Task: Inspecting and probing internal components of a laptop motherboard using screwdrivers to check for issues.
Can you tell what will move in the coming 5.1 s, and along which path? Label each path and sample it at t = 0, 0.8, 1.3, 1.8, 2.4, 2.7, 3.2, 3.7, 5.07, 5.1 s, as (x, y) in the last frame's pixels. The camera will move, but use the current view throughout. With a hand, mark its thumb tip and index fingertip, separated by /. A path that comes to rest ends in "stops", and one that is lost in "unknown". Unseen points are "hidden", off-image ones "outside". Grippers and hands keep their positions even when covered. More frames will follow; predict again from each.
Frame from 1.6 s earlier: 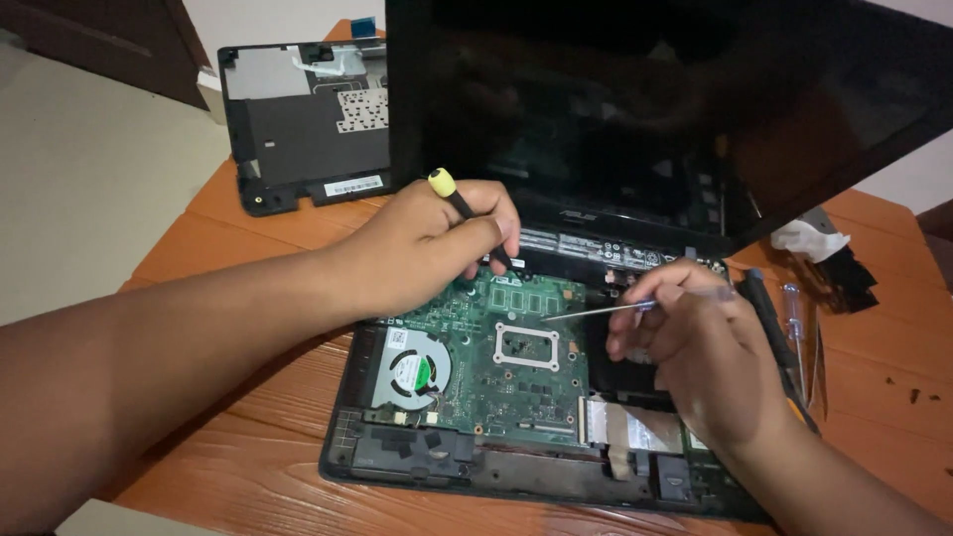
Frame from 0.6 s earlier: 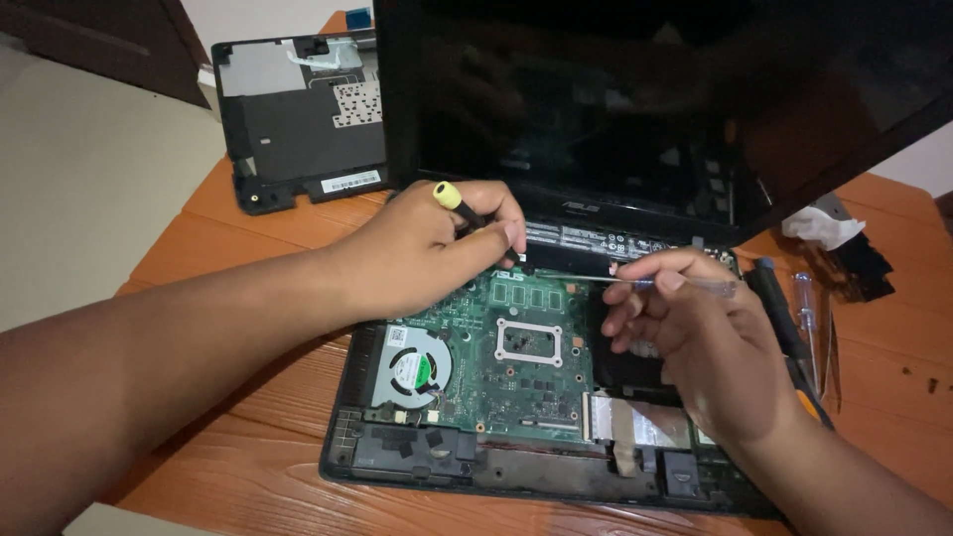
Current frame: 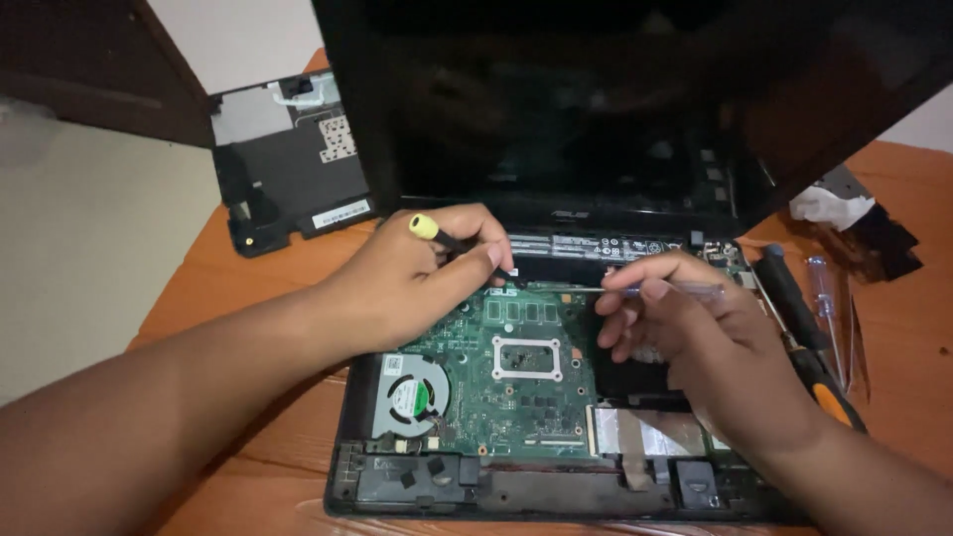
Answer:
black screwdriver with yellow cap: (453, 244) (452, 246) (455, 251) (456, 259) (467, 264) (470, 265) (473, 269) (455, 239) (440, 225) (440, 225)
thin screwdriver with clear purple handle: (625, 290) (625, 287) (624, 287) (617, 305) (624, 299) (628, 298) (654, 291) (674, 293) (658, 296) (658, 296)
left hand: (496, 246)/(506, 274) (497, 248)/(508, 276) (498, 253)/(505, 277) (494, 261)/(497, 277) (513, 271)/(516, 274) (514, 273)/(519, 276) (516, 279)/(528, 276) (502, 248)/(499, 264) (469, 224)/(487, 250) (469, 223)/(487, 250)
right hand: (646, 279)/(603, 289) (648, 278)/(602, 287) (649, 276)/(603, 284) (623, 308)/(584, 302) (632, 295)/(592, 293) (639, 290)/(599, 296) (669, 274)/(628, 291) (686, 272)/(647, 294) (667, 276)/(629, 301) (667, 276)/(629, 301)

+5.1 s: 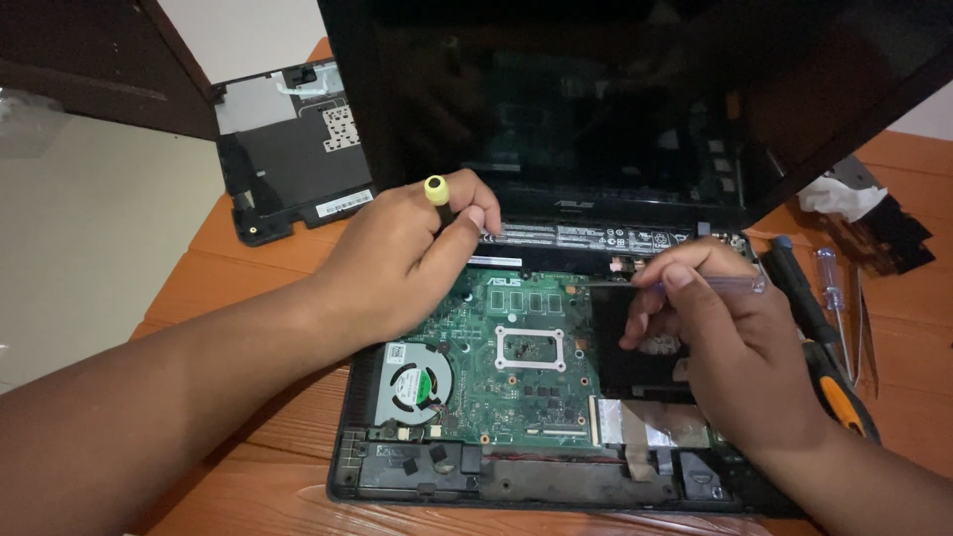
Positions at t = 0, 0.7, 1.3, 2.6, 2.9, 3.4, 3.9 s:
black screwdriver with yellow cap: (445, 213) (456, 224) (459, 232) (456, 233) (456, 234) (465, 249) (470, 251)
thin screwdriver with clear purple handle: (666, 286) (664, 285) (664, 285) (667, 286) (624, 281) (621, 289) (621, 292)
left hand: (474, 210)/(492, 238) (490, 218)/(506, 243) (493, 225)/(513, 245) (490, 225)/(511, 245) (490, 224)/(512, 243) (504, 241)/(527, 251) (509, 246)/(530, 254)
right hand: (674, 265)/(635, 291) (672, 267)/(633, 289) (670, 267)/(632, 289) (686, 268)/(634, 288) (641, 288)/(602, 272) (633, 292)/(597, 290) (634, 295)/(596, 294)

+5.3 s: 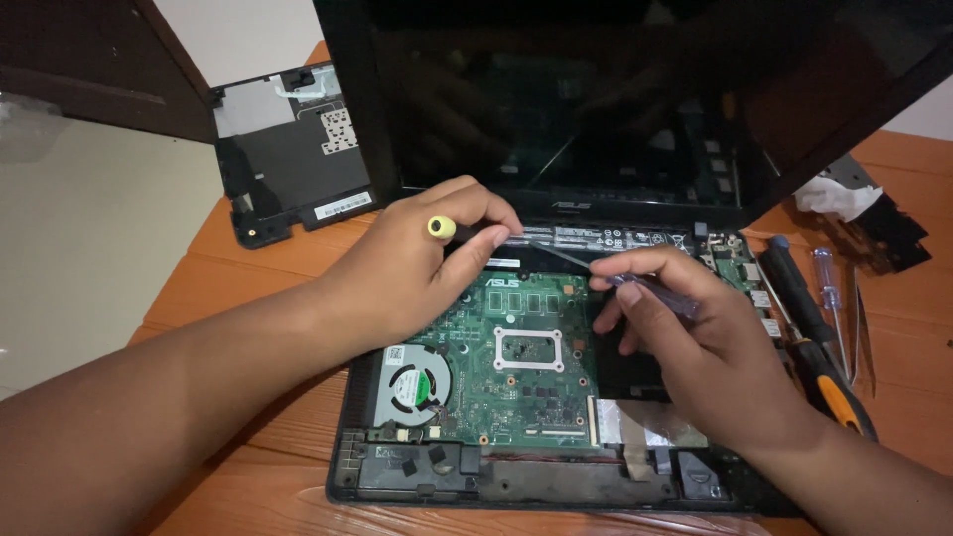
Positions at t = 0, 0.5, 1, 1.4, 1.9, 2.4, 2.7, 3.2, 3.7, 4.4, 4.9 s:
black screwdriver with yellow cap: (463, 232) (463, 231) (467, 235) (469, 238) (472, 247) (455, 225) (454, 215) (455, 216) stops
thin screwdriver with clear purple handle: (614, 277) (611, 273) (607, 280) (605, 279) (614, 286) (614, 290) (612, 290) (614, 289) (618, 299) (624, 308) (626, 310)
left hand: (500, 231)/(514, 236) (497, 228)/(515, 229) (503, 236)/(520, 235) (505, 241)/(524, 239) (509, 250)/(530, 248) (493, 225)/(518, 232) (484, 215)/(508, 230) (485, 214)/(512, 224) (487, 217)/(513, 225) stops
right hand: (625, 286)/(590, 275) (622, 288)/(585, 260) (619, 287)/(579, 267) (619, 288)/(580, 266) (627, 288)/(590, 283) (628, 291)/(589, 288) (627, 291)/(587, 285) (629, 289)/(592, 284) (634, 291)/(596, 298) (636, 295)/(596, 307) (640, 297)/(602, 313)

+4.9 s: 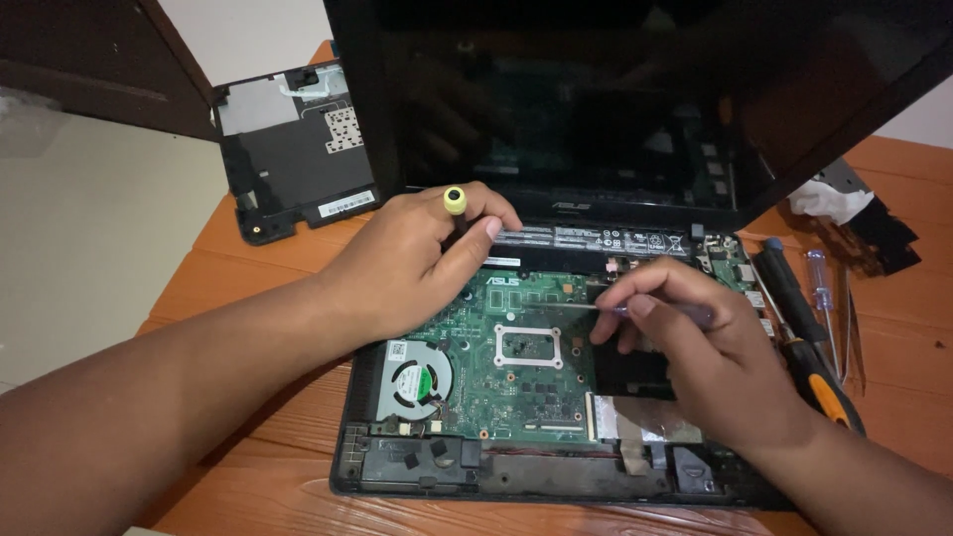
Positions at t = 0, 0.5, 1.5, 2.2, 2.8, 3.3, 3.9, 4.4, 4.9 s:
thin screwdriver with clear purple handle: (622, 310) (626, 318) (643, 331) (637, 319) (606, 306) stops
left hand: (493, 222)/(513, 228) (492, 214)/(512, 237) (486, 213)/(514, 242) (499, 233)/(473, 277) (498, 232)/(471, 277) (492, 212)/(467, 254) (494, 215)/(466, 259) stops
right hand: (636, 298)/(599, 313) (650, 304)/(610, 321) (660, 311)/(624, 331) (652, 304)/(617, 320) (620, 301)/(586, 302) stops

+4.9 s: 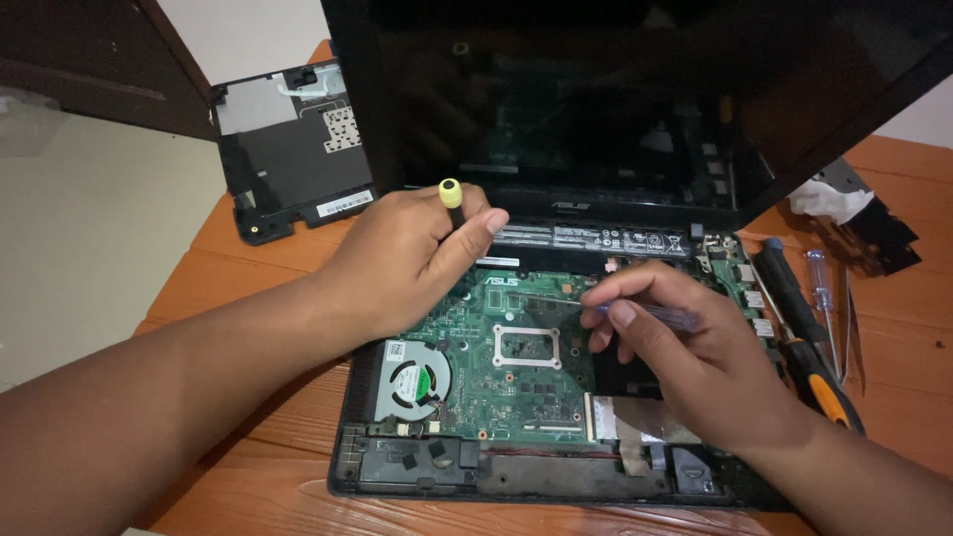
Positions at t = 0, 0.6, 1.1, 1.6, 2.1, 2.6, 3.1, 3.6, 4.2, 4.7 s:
black screwdriver with yellow cap: (456, 219) (459, 221) (457, 219) (460, 225) (462, 229) (464, 233) (465, 237) stops
left hand: (496, 217)/(471, 259) (499, 221)/(469, 264) (497, 217)/(467, 261) (499, 225)/(470, 264) (502, 231)/(473, 267) (502, 236)/(476, 270) (505, 240)/(476, 273) (508, 243)/(485, 273) (506, 244)/(481, 271) (509, 251)/(486, 276)

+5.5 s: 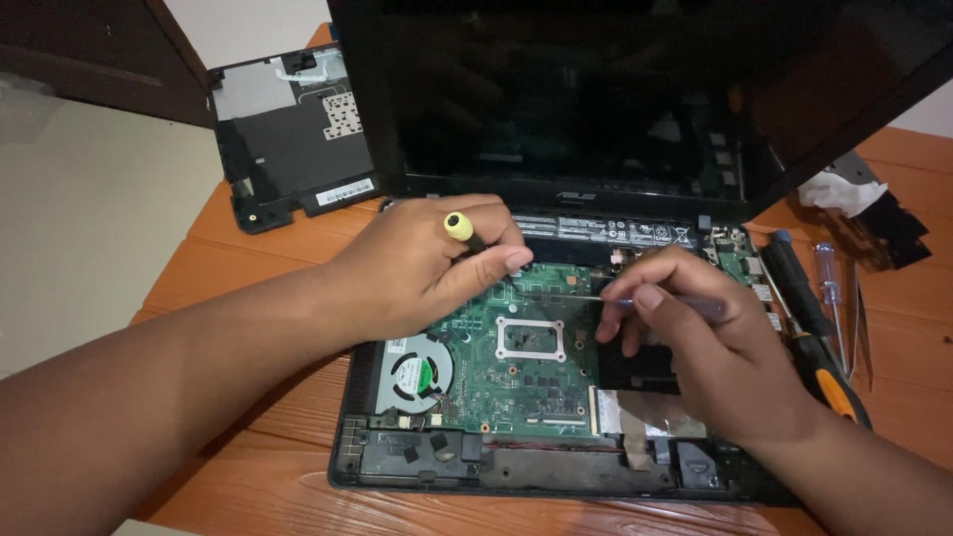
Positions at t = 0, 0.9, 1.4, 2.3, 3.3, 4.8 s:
black screwdriver with yellow cap: (475, 244) (476, 254) (478, 256) (489, 267) (488, 263) (480, 249)
thin screwdriver with clear purple handle: (627, 302) (644, 292) (645, 295) (664, 283) (668, 289) (625, 304)
left hand: (518, 253)/(506, 267) (522, 262)/(518, 274) (523, 268)/(518, 277) (530, 289)/(526, 279) (529, 283)/(521, 277) (525, 267)/(509, 271)
right hand: (640, 288)/(605, 302) (666, 273)/(625, 295) (666, 274)/(623, 299) (690, 262)/(647, 283) (690, 262)/(648, 291) (646, 285)/(610, 306)

